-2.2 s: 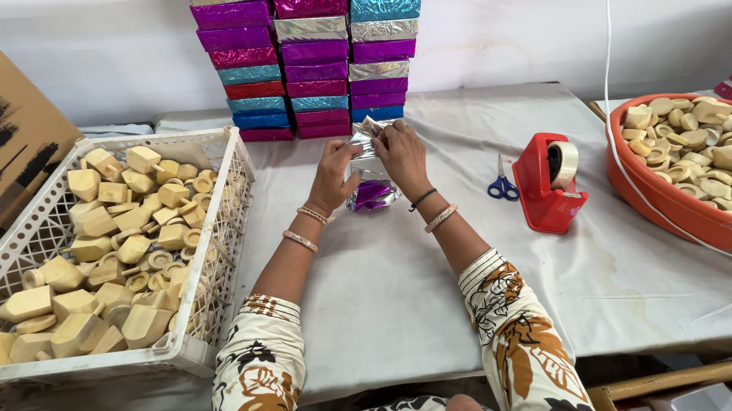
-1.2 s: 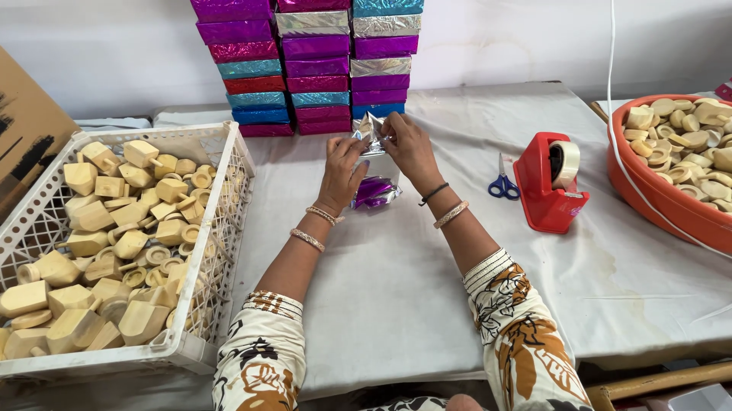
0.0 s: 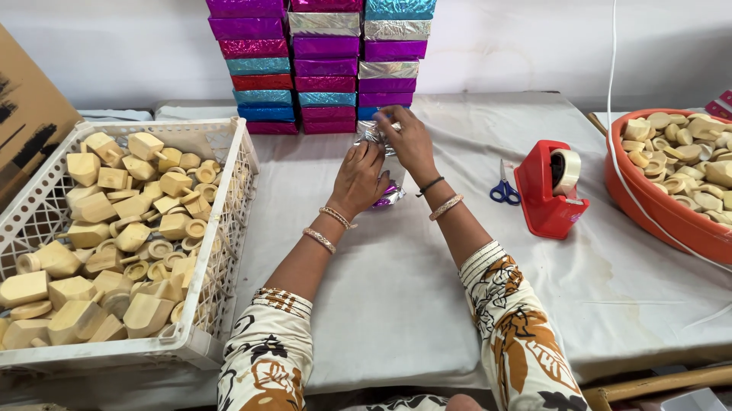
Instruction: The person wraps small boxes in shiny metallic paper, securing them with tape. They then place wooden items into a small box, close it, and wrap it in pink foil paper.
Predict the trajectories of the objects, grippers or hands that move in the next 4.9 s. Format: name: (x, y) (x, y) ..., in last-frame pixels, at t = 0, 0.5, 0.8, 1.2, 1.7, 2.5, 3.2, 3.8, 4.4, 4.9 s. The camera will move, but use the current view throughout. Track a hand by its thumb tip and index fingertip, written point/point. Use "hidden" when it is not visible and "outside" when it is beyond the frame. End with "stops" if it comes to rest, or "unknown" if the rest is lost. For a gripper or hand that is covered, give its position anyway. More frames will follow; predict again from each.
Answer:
left hand: (386, 173)/(383, 152) (386, 171)/(381, 148) (386, 172)/(382, 151) (387, 171)/(382, 148) (387, 170)/(383, 147) (389, 170)/(385, 148) (387, 169)/(384, 145) (365, 142)/(366, 127) (367, 144)/(365, 123) (373, 136)/(371, 127)
right hand: (378, 117)/(383, 115) (401, 99)/(392, 105) (379, 123)/(382, 118) (399, 113)/(385, 104) (395, 103)/(395, 100) (383, 120)/(388, 114) (398, 129)/(403, 119) (388, 135)/(403, 118) (384, 139)/(401, 116) (382, 140)/(392, 122)

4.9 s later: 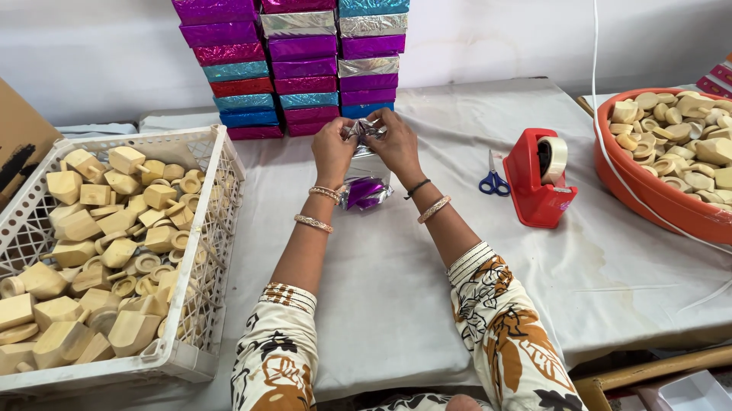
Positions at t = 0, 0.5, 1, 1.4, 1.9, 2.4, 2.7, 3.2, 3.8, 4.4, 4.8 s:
left hand: (356, 135)/(353, 126) (356, 134)/(354, 129) (353, 135)/(358, 132) (358, 136)/(353, 130) (359, 138)/(358, 137) (365, 143)/(359, 134) (360, 142)/(358, 137) (361, 143)/(359, 142) (363, 146)/(363, 140) (351, 156)/(358, 153) (357, 158)/(365, 137)
right hand: (365, 138)/(373, 120) (373, 135)/(371, 126) (376, 131)/(373, 128) (368, 136)/(370, 123) (373, 141)/(373, 137) (375, 141)/(373, 136) (374, 142)/(372, 137) (379, 146)/(372, 142) (378, 145)/(372, 141) (381, 157)/(371, 148) (380, 156)/(369, 149)

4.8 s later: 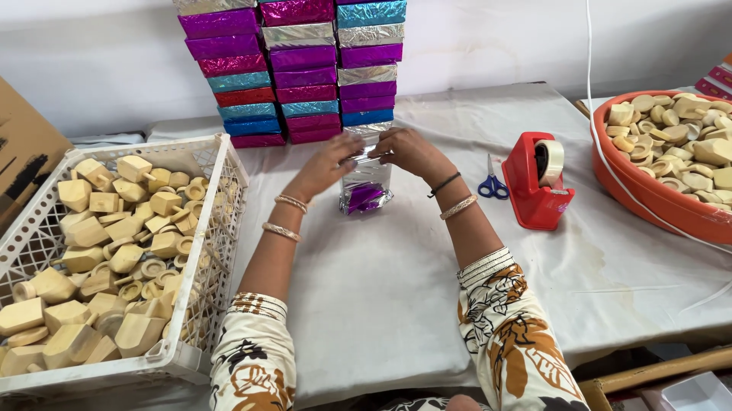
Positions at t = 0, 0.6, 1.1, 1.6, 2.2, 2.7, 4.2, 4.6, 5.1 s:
right hand: (380, 162)/(369, 155) (376, 158)/(374, 140) (549, 149)/(558, 152) (565, 168)/(569, 176) (571, 179)/(584, 178) (568, 194)/(569, 193) (410, 146)/(413, 146) (384, 133)/(389, 134) (380, 138)/(387, 127)

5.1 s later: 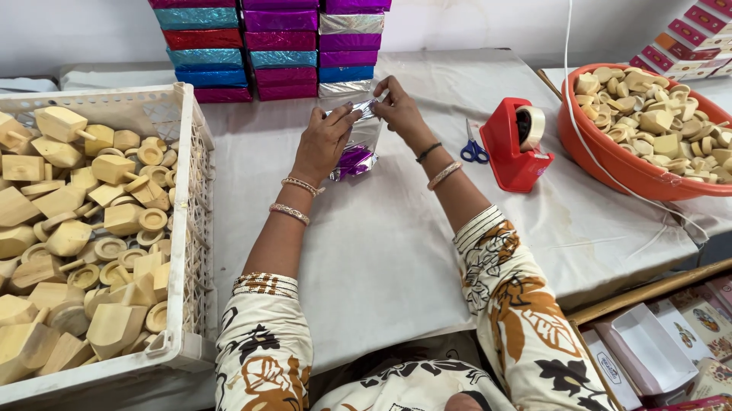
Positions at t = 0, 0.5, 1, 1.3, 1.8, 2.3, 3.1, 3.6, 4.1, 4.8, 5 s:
left hand: (352, 127)/(361, 111) (347, 129)/(351, 110) (343, 130)/(348, 117) (342, 127)/(344, 113) (345, 125)/(348, 112) (346, 125)/(348, 113) (349, 125)/(352, 112) (347, 126)/(346, 114) (346, 129)/(342, 115) (344, 132)/(346, 110) (346, 130)/(348, 111)
right hand: (371, 107)/(377, 96) (372, 104)/(380, 99) (387, 103)/(391, 100) (497, 109)/(499, 108) (546, 143)/(550, 150) (550, 133)/(548, 139) (549, 159)/(546, 163) (446, 137)/(448, 136) (351, 100)/(357, 103) (349, 111)/(363, 88) (353, 109)/(364, 91)

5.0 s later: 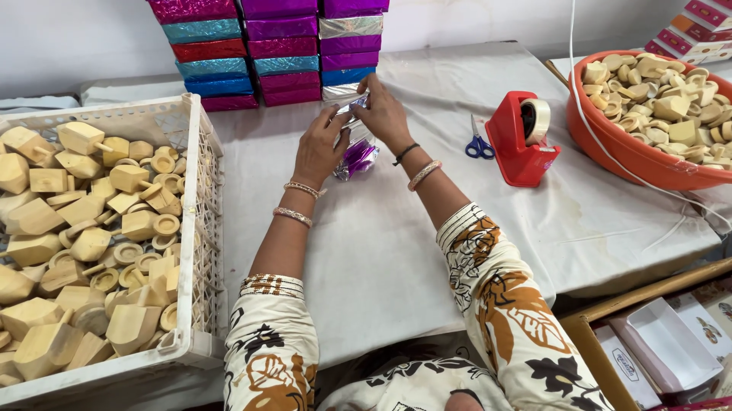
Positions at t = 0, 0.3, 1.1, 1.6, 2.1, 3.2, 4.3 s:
small box in silver and purple foil: (356, 136) (349, 128) (337, 100) (347, 118) (346, 133) stops
left hand: (346, 130)/(347, 111) (336, 121)/(327, 104) (320, 126)/(303, 129) (350, 137)/(311, 107) (338, 122)/(325, 102) (342, 119)/(327, 92) (320, 117)/(332, 105)
right hand: (353, 109)/(364, 90) (368, 88)/(376, 93) (356, 106)/(362, 96) (366, 119)/(360, 93) (361, 134)/(354, 96) (366, 120)/(361, 81) (346, 116)/(348, 86)

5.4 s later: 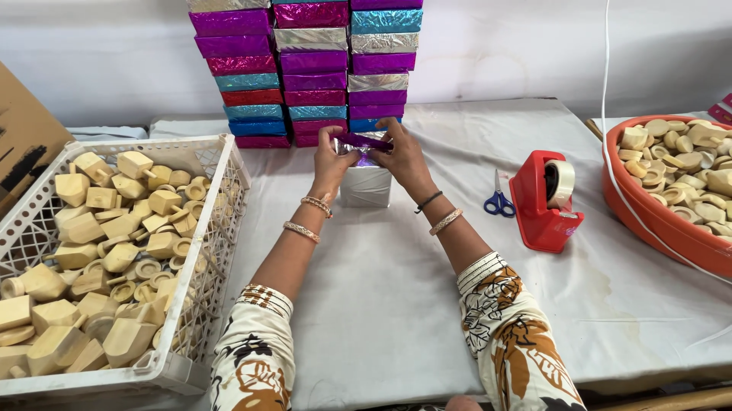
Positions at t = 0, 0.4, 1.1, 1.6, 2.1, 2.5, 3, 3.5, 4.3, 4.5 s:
left hand: (359, 152)/(343, 129) (356, 147)/(344, 127) (361, 145)/(352, 127) (365, 144)/(352, 125) (361, 143)/(348, 130) (358, 139)/(346, 128) (356, 136)/(347, 131) (331, 129)/(313, 128) (342, 147)/(337, 148) (346, 151)/(342, 152)
right hand: (369, 154)/(379, 126) (379, 150)/(390, 124) (377, 152)/(398, 135) (382, 147)/(387, 132) (371, 143)/(369, 129) (365, 145)/(369, 136) (367, 143)/(365, 132) (361, 158)/(343, 149) (365, 158)/(347, 150) (367, 158)/(350, 146)

